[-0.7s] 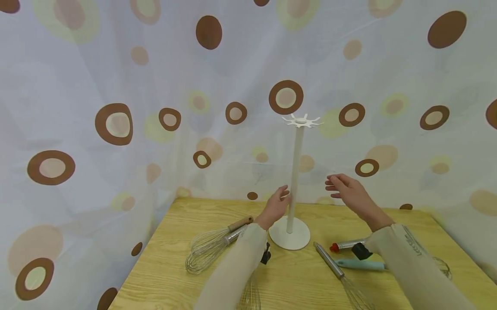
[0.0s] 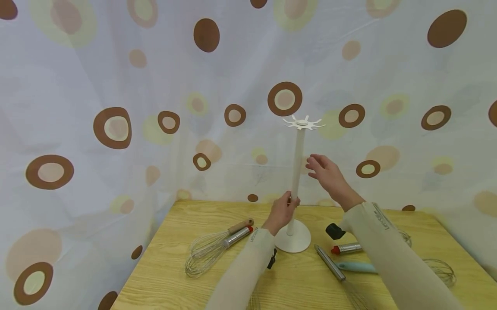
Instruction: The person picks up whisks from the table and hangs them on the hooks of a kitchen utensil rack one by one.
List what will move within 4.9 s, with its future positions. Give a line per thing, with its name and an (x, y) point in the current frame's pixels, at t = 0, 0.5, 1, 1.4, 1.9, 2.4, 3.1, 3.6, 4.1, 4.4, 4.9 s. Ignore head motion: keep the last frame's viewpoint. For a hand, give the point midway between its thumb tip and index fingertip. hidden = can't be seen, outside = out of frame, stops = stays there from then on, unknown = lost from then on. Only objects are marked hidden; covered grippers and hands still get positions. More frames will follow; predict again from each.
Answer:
white utensil rack: (296, 185) (296, 186) (295, 187) (295, 190) (295, 198) (295, 202) (295, 208) (295, 215) stops
left hand: (302, 198) (302, 198) (302, 202) (302, 207) (302, 215) (303, 219) (303, 227) (303, 234) (304, 239) (305, 230) (282, 164)
right hand: (312, 157) (297, 153) (296, 156) (296, 159) (297, 166) (297, 170) (297, 175) (297, 182) (298, 186) (305, 192) (331, 220)

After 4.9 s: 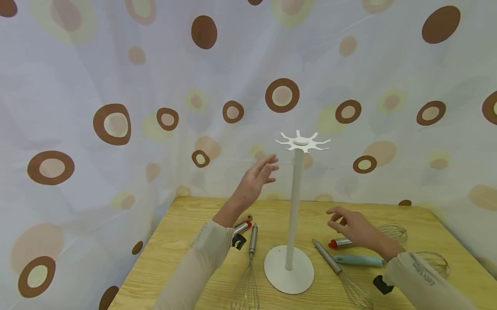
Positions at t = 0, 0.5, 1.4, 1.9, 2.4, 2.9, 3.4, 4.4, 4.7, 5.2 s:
small steel whisk: (339, 272) (339, 272) (339, 273) (338, 275) (336, 258) (333, 225) (332, 201) (331, 189) (326, 194) (320, 195)
left hand: (278, 159) (284, 137) (289, 144) stops
right hand: (328, 214) (330, 244) (326, 255) (326, 253) (328, 233) (331, 206) (333, 185) (332, 175) (326, 179) (323, 181)

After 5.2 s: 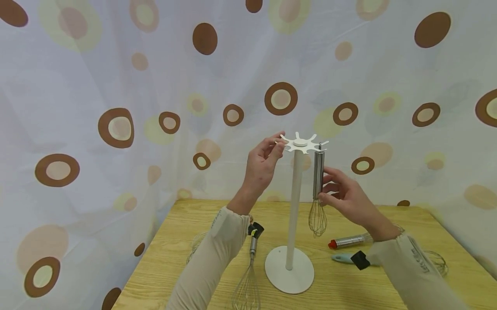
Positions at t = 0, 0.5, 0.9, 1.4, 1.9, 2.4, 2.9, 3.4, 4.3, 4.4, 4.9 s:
teal-handled whisk: (373, 261) (373, 261) (373, 261) (380, 257) (382, 260) (382, 256) (370, 238) (366, 225) (350, 193) (349, 190) (338, 187)
right hand: (321, 181) (334, 211) (347, 243) (357, 255) (359, 254) (353, 246) (351, 227) (351, 203) (346, 174) (345, 172) (337, 167)

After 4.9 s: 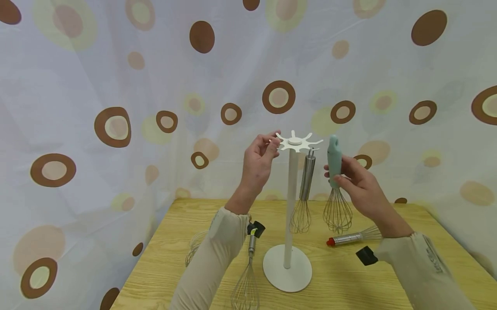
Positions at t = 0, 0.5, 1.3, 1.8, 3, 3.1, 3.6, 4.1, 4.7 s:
teal-handled whisk: (335, 185) (328, 184) (321, 185) (317, 187) (301, 195) stops
right hand: (334, 165) (327, 164) (321, 165) (321, 166) (328, 191) (329, 199) (338, 227) (343, 233) (345, 238)

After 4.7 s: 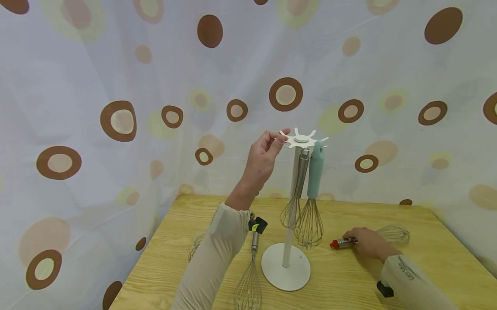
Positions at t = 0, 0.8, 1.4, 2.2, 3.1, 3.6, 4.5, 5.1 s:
red-capped steel whisk: (370, 239) (375, 243) (364, 230) (342, 200) (334, 180) (324, 182) (315, 184) (315, 184)
left hand: (289, 142) (296, 145) (299, 147) (291, 144) (287, 143) (287, 143) (282, 150) (265, 206)
right hand: (349, 238) (350, 236) (347, 217) (338, 185) (331, 163) (323, 166) (329, 173) (333, 143)

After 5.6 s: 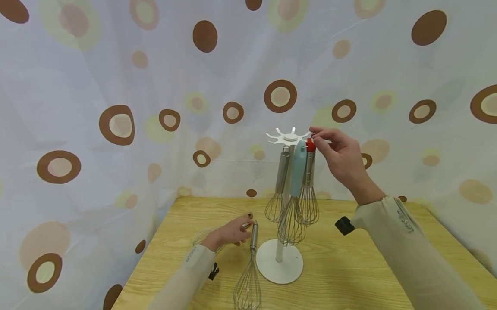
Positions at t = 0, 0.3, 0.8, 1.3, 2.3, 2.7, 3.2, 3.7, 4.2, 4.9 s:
large steel whisk: (252, 264) (252, 264) (252, 261) (251, 261) (247, 252) (245, 232) (244, 208) (248, 195) (254, 195) (259, 196)
left hand: (260, 225) (259, 228) (263, 233) (263, 238) (260, 228) (254, 210) (250, 187) (256, 180) (261, 180) (267, 180)

